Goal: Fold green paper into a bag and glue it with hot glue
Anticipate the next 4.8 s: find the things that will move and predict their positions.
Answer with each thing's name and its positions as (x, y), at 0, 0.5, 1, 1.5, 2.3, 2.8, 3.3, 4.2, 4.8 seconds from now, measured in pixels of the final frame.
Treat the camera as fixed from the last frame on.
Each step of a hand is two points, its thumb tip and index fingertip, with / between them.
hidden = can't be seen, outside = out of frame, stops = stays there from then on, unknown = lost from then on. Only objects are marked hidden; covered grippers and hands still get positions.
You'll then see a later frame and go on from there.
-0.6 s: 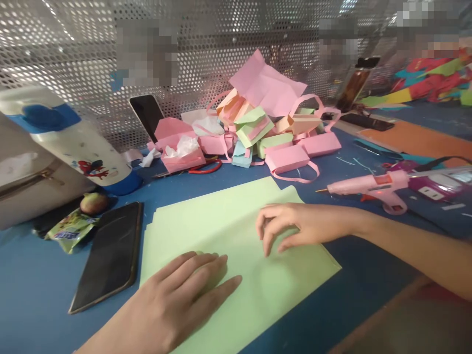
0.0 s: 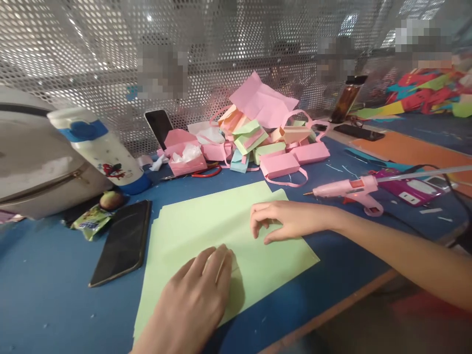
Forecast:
light green paper sheet: (235, 239) (245, 236) (245, 234) (243, 234) (244, 234) (237, 239) (227, 244) stops
left hand: (209, 277)/(231, 254) (251, 254)/(259, 251) (250, 253)/(262, 249) (237, 255)/(250, 250) (238, 259)/(265, 247) (214, 246)/(229, 228) (206, 248)/(224, 234) stops
right hand: (265, 243)/(258, 240) (267, 236)/(263, 238) (271, 236)/(267, 237) (268, 232)/(267, 236) (261, 229)/(258, 233) (251, 232)/(229, 213) (250, 237)/(229, 216) stops

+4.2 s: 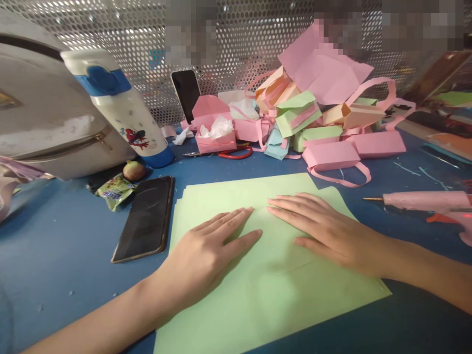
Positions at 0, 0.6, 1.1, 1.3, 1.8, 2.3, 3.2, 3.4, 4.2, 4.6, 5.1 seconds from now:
light green paper sheet: (265, 246) (265, 246) (266, 245) (266, 245) (270, 242) (275, 237) (277, 239) (277, 240) (276, 244) (273, 243) (265, 240)
left hand: (239, 245)/(260, 233) (241, 246)/(261, 234) (241, 247)/(261, 235) (239, 246)/(261, 234) (245, 256)/(272, 245) (245, 253)/(281, 250) (246, 253)/(280, 249) (244, 250)/(279, 248) (246, 257)/(279, 246) (250, 261)/(279, 249) (254, 296)/(280, 275)

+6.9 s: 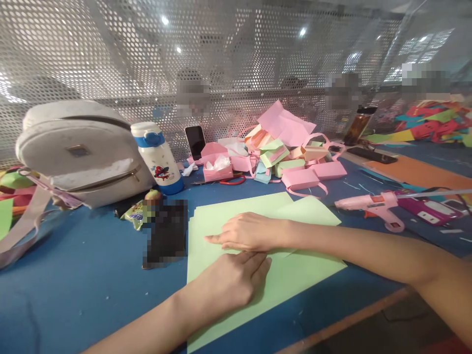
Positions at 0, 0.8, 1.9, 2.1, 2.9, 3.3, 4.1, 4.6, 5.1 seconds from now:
light green paper sheet: (254, 240) (255, 237) (262, 239) (263, 234) (288, 236) (310, 265) (318, 272) (282, 240) (281, 243)
right hand: (223, 248)/(206, 242) (291, 219)/(274, 210) unknown

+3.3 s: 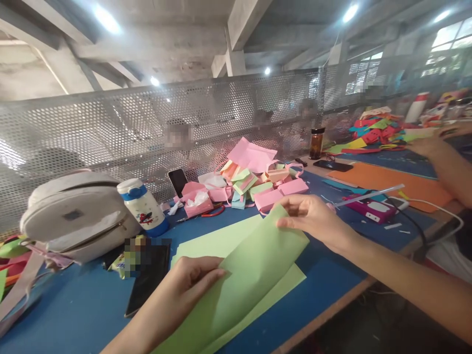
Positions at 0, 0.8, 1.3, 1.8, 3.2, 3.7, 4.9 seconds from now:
light green paper sheet: (240, 283) (237, 288) (228, 267) (241, 268) (244, 272) (251, 284) (234, 265)
left hand: (230, 267)/(224, 293) (220, 280)/(213, 309) (212, 248)/(214, 273) (220, 249)/(217, 271) (215, 247)/(207, 271) (227, 257)/(215, 279) (207, 239)/(206, 254)
right hand: (273, 227)/(276, 217) (261, 218)/(265, 211) (246, 209)/(241, 198) (233, 257)/(233, 245) (232, 236)/(241, 239) (234, 224)/(251, 233) (229, 236)/(244, 245)

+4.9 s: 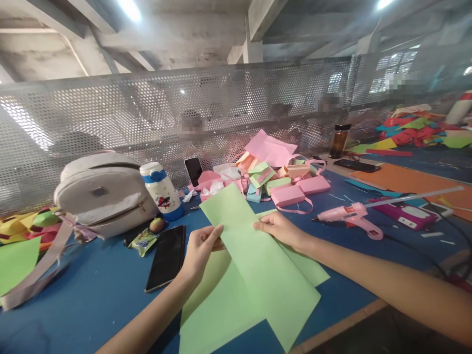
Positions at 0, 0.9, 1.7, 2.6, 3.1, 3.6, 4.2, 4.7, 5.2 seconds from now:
light green paper sheet: (254, 254) (230, 229) (209, 214) (209, 214) (209, 214) (209, 215) (224, 220) (219, 231) (219, 238)
left hand: (228, 225)/(225, 240) (206, 215)/(203, 226) (187, 208)/(185, 214) (187, 208)/(185, 212) (186, 208)/(186, 212) (186, 208)/(186, 212) (199, 212)/(197, 220) (194, 233)/(214, 218) (203, 226)/(219, 213)
right hand: (250, 224)/(264, 236) (251, 224)/(265, 234) (253, 220)/(263, 225) (254, 217)/(268, 227) (255, 217)/(267, 228) (254, 218)/(268, 228) (254, 222)/(253, 223) (251, 226)/(248, 229) (248, 239)/(242, 217)

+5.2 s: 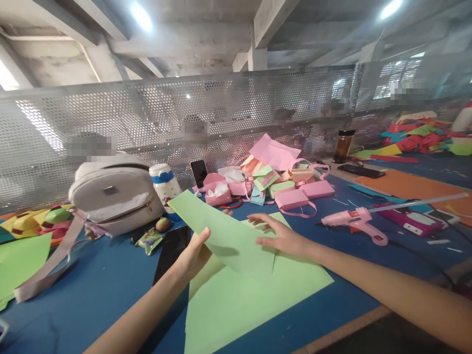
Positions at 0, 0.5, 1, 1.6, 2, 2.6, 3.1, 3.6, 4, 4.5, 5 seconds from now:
light green paper sheet: (225, 238) (236, 251) (243, 254) (246, 257) (248, 258) (249, 258) (249, 259) (249, 259) (254, 248) (251, 242) (249, 239)
left hand: (211, 225)/(225, 214) (228, 222)/(238, 224) (240, 224)/(247, 225) (243, 226)/(251, 228) (248, 227)/(255, 233) (248, 228)/(252, 228) (249, 230)/(254, 233) (249, 230)/(254, 231) (247, 235)/(248, 230) (217, 217)/(213, 229) (212, 214)/(206, 228)
right hand: (253, 240)/(247, 219) (244, 290)/(245, 258) (249, 276)/(249, 257) (247, 278)/(249, 255) (246, 280)/(250, 256) (246, 277)/(251, 255) (244, 281)/(246, 257) (248, 272)/(246, 257) (256, 228)/(253, 231) (267, 208)/(265, 212) (266, 211)/(265, 215)

